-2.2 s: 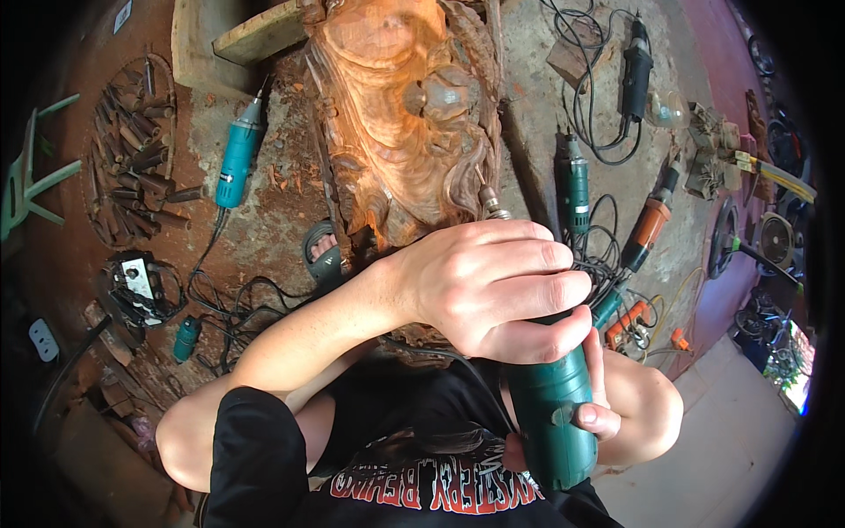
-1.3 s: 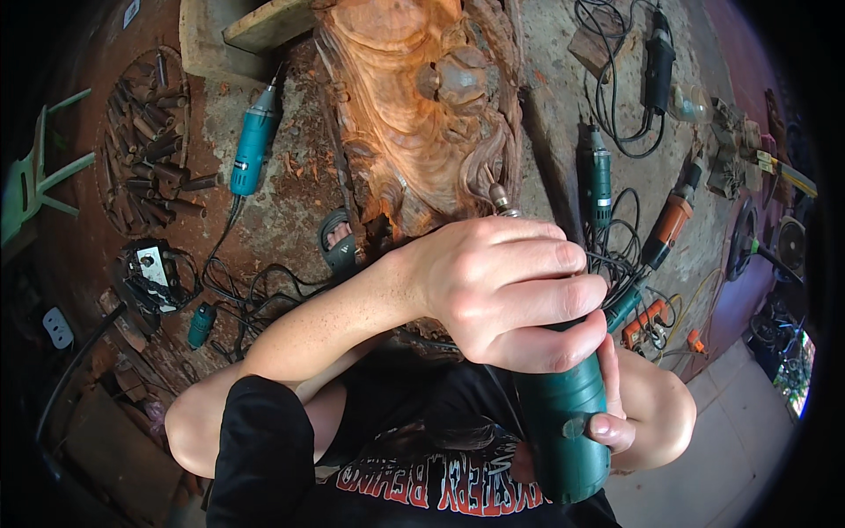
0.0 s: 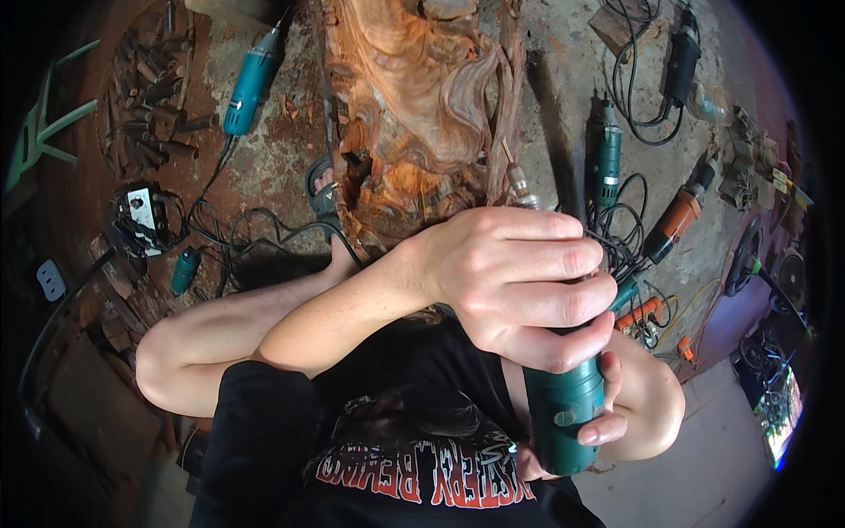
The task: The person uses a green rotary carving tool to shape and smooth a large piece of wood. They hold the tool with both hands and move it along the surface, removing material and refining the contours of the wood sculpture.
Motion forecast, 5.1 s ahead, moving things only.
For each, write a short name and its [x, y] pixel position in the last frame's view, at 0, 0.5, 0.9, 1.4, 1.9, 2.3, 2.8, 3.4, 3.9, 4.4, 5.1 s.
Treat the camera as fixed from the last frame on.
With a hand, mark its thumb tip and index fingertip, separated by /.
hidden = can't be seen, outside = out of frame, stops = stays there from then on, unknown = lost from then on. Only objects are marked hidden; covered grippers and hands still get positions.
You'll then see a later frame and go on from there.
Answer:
green rotary carving tool: [562, 380] [560, 365] [561, 361] [564, 361] [560, 365] [556, 363] [551, 361] [551, 356] [548, 349] [552, 351] [685, 270]
left hand: [591, 307]/[602, 315] [588, 287]/[599, 290] [587, 291]/[599, 288] [581, 295]/[585, 287] [579, 299]/[581, 295] [577, 299]/[581, 291] [569, 298]/[578, 286] [574, 294]/[588, 288] [574, 278]/[584, 278] [576, 278]/[591, 284] [660, 223]/[659, 208]
right hand: [560, 438]/[566, 363] [549, 439]/[584, 372] [554, 436]/[587, 364] [561, 434]/[588, 356] [566, 432]/[581, 344] [570, 423]/[553, 327] [573, 411]/[540, 341] [542, 447]/[541, 333] [541, 442]/[535, 341] [553, 436]/[530, 350] [645, 327]/[698, 225]

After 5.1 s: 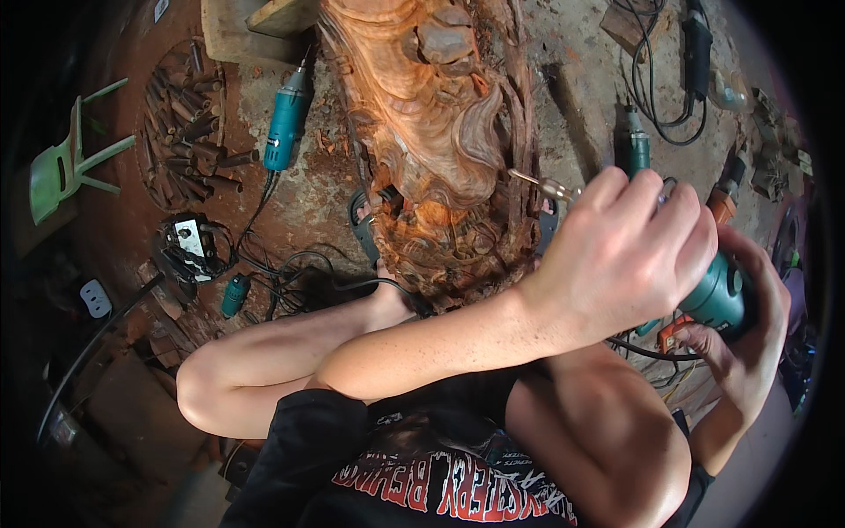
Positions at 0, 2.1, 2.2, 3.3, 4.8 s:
green rotary carving tool: [706, 284] [695, 296] [697, 301] [696, 270] [687, 311]
left hand: [680, 236]/[677, 222] [663, 231]/[661, 225] [664, 235]/[661, 229] [661, 213]/[661, 203] [662, 239]/[658, 228]
right hand: [668, 345]/[720, 233] [667, 341]/[716, 237] [667, 343]/[716, 240] [670, 322]/[721, 224] [691, 368]/[730, 266]

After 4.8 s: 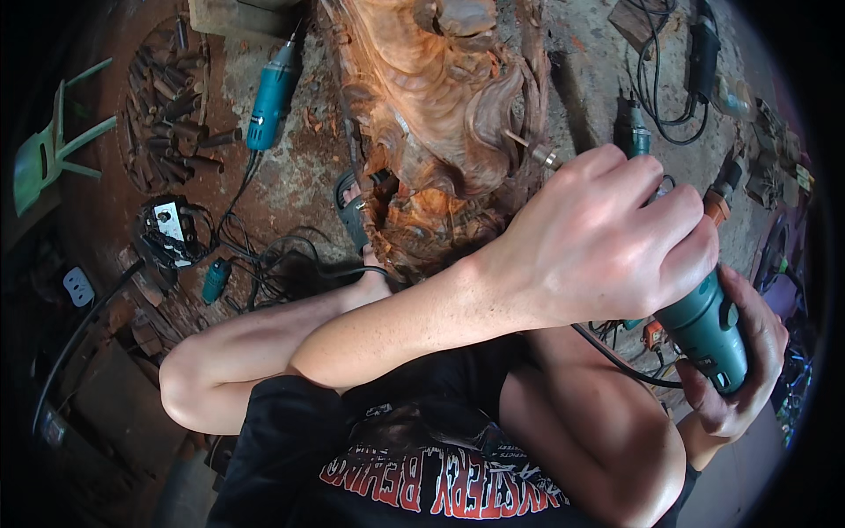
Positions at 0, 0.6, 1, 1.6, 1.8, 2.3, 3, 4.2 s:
green rotary carving tool: [689, 314] [693, 294] [689, 313] [691, 297] [701, 303] [669, 454] [549, 387] [536, 406]
left hand: [670, 241]/[668, 230] [670, 225]/[665, 214] [667, 243]/[662, 231] [668, 228]/[663, 215] [682, 230]/[677, 220] [693, 396]/[712, 391] [580, 296]/[594, 318] [572, 307]/[584, 348]
right hand: [689, 369]/[732, 272] [690, 361]/[732, 254] [684, 374]/[730, 271] [690, 366]/[730, 255] [694, 381]/[746, 263] [719, 483]/[737, 436] [628, 442]/[652, 365] [563, 458]/[539, 320]

